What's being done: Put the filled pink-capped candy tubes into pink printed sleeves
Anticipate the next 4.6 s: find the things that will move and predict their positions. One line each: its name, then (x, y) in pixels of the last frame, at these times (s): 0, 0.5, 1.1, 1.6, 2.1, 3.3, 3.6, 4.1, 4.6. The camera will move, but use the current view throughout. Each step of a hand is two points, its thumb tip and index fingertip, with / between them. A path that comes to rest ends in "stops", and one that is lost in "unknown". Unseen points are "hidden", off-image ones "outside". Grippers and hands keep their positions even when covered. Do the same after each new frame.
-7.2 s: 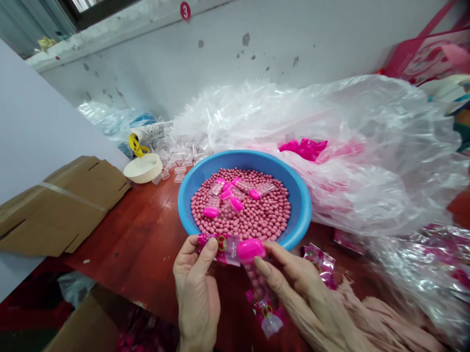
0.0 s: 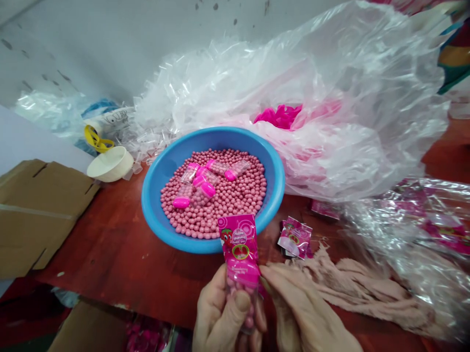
pink-capped clear candy tube: (245, 295) (244, 289) (246, 287) (250, 290) (242, 286) (283, 321) (275, 320) (282, 344) outside
pink printed sleeve: (239, 245) (239, 243) (241, 244) (246, 248) (237, 249) (295, 268) (272, 269) (269, 280) (262, 292)
left hand: (249, 285)/(259, 286) (250, 277)/(256, 286) (254, 276)/(260, 286) (254, 282)/(259, 269) (240, 280)/(236, 265) (268, 318)/(272, 342) (237, 307)/(238, 305) (240, 314)/(256, 301) (228, 310)/(249, 294)
right hand: (273, 289)/(255, 268) (269, 276)/(261, 268) (268, 271)/(257, 273) (257, 258)/(245, 284) (249, 276)/(237, 261) (257, 326)/(256, 304) (250, 338)/(248, 304) outside/(249, 310) outside/(234, 322)

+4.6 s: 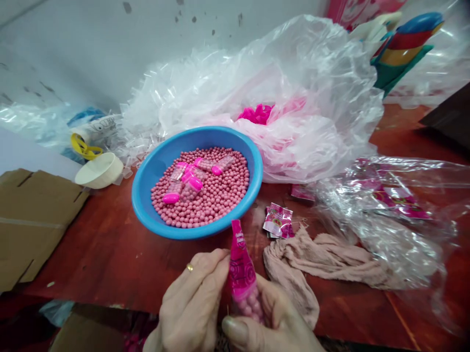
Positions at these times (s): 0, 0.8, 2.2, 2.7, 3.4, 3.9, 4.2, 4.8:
pink-capped clear candy tube: (248, 306) (245, 291) (241, 315) (238, 291) stops
pink printed sleeve: (240, 259) (237, 252) (222, 272) (223, 253) (232, 252) stops
left hand: (213, 280)/(229, 262) (213, 284)/(227, 268) (218, 284)/(233, 276) (225, 266)/(223, 255) (226, 273)/(222, 261) (217, 274)/(231, 268) (217, 271)/(228, 271) (218, 266)/(229, 276)
right hand: (230, 324)/(218, 288) (222, 298)/(217, 284) (214, 309)/(229, 323) (212, 287)/(219, 292) (230, 271)/(231, 294) (236, 262)/(230, 289) (232, 263)/(235, 294) (238, 261)/(237, 293)

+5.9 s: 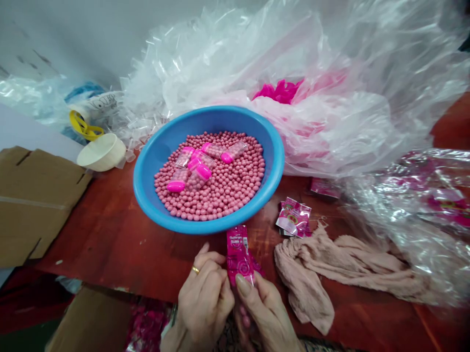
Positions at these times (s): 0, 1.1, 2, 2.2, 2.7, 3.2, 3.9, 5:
pink-capped clear candy tube: (245, 307) (246, 302) (259, 303) (257, 313) (243, 307) (249, 318) (266, 327) (245, 292)
pink printed sleeve: (239, 255) (240, 253) (243, 260) (247, 268) (243, 263) (264, 271) (279, 273) (260, 256)
left hand: (219, 273)/(230, 284) (224, 281)/(235, 272) (242, 277)/(256, 269) (242, 290)/(253, 271) (238, 292)/(245, 283) (277, 319)/(271, 310) (250, 306)/(286, 327) (264, 296)/(252, 285)
right hand: (238, 273)/(238, 297) (237, 271)/(240, 292) (236, 296)/(228, 299) (250, 298)/(236, 312) (255, 283)/(257, 282) (246, 294)/(242, 298) (276, 269)/(265, 275) (271, 266)/(273, 275)

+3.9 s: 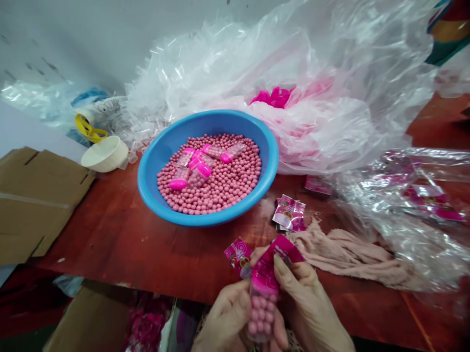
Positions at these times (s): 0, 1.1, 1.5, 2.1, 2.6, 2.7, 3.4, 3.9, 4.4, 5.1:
pink-capped clear candy tube: (262, 309) (244, 282) (241, 274) (237, 274) (239, 275) (238, 274) (250, 272) (268, 257) (266, 260) (263, 264)
pink printed sleeve: (274, 261) (257, 248) (249, 239) (242, 239) (245, 239) (244, 239) (255, 237) (272, 229) (253, 236) (253, 236)
left hand: (248, 289)/(281, 311) (261, 285)/(250, 275) (254, 271)/(244, 262) (246, 272)/(233, 267) (250, 273)/(242, 263) (251, 273)/(242, 262) (241, 255)/(243, 254) (238, 259)/(237, 266) (257, 252)/(256, 263) (260, 253)/(254, 263)
right hand: (271, 256)/(262, 263) (267, 255)/(269, 264) (272, 275)/(256, 261) (269, 259)/(250, 246) (270, 271)/(252, 255) (268, 272)/(250, 257) (233, 282)/(229, 254) (256, 257)/(248, 252) unknown

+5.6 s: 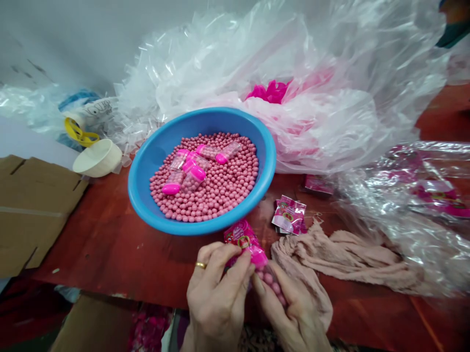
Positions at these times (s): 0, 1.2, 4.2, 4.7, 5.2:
pink-capped clear candy tube: (269, 276) (265, 272) (237, 304) (239, 301) (242, 298)
pink printed sleeve: (245, 241) (248, 237) (202, 269) (212, 262) (221, 255)
left hand: (241, 260)/(250, 252) (243, 255)/(250, 248) (220, 275)/(236, 271) unknown
right hand: (255, 274)/(251, 289) (259, 275)/(253, 280) unknown

